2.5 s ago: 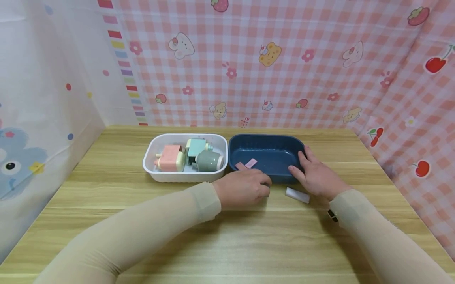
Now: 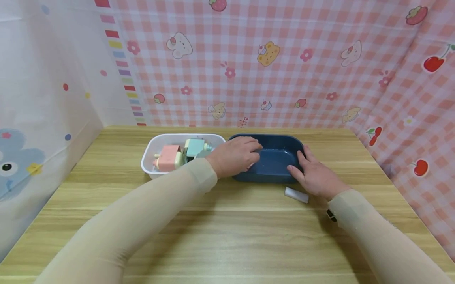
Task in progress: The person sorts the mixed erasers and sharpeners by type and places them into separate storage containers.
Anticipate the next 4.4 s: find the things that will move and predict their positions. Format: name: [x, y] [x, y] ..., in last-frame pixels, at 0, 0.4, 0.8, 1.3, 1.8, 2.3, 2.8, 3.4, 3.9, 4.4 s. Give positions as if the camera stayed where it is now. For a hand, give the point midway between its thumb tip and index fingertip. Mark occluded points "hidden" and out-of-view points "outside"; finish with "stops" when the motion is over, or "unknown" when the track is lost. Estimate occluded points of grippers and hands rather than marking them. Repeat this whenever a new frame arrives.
left hand: [253, 163] [250, 161] [250, 161] [250, 161] [251, 160] [252, 160] [254, 160] [260, 169] [256, 179] [256, 181]

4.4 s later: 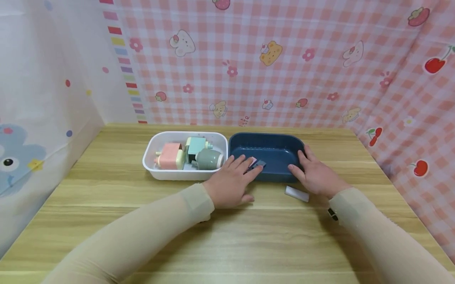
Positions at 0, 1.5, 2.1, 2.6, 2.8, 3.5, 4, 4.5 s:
white rectangular eraser: [297, 193] [297, 193] [291, 192] [294, 190] [293, 190] [294, 193] [291, 200] [291, 199]

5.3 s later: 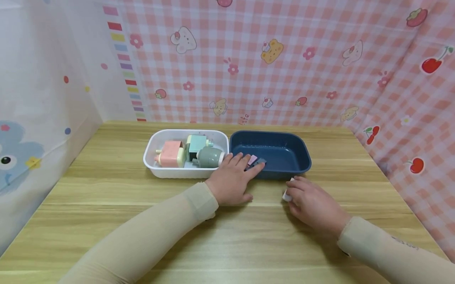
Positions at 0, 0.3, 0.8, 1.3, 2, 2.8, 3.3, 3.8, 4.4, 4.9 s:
white rectangular eraser: [289, 191] [287, 188] [288, 180] [289, 173] [289, 159] [278, 142] [266, 137] [263, 139] stops
right hand: [283, 196] [282, 195] [283, 189] [285, 182] [285, 169] [274, 150] [263, 146] [261, 148] stops

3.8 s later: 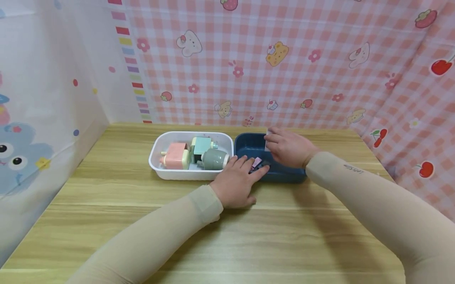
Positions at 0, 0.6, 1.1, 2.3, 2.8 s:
white rectangular eraser: [268, 141] [267, 143] [267, 144] [260, 154] [260, 154]

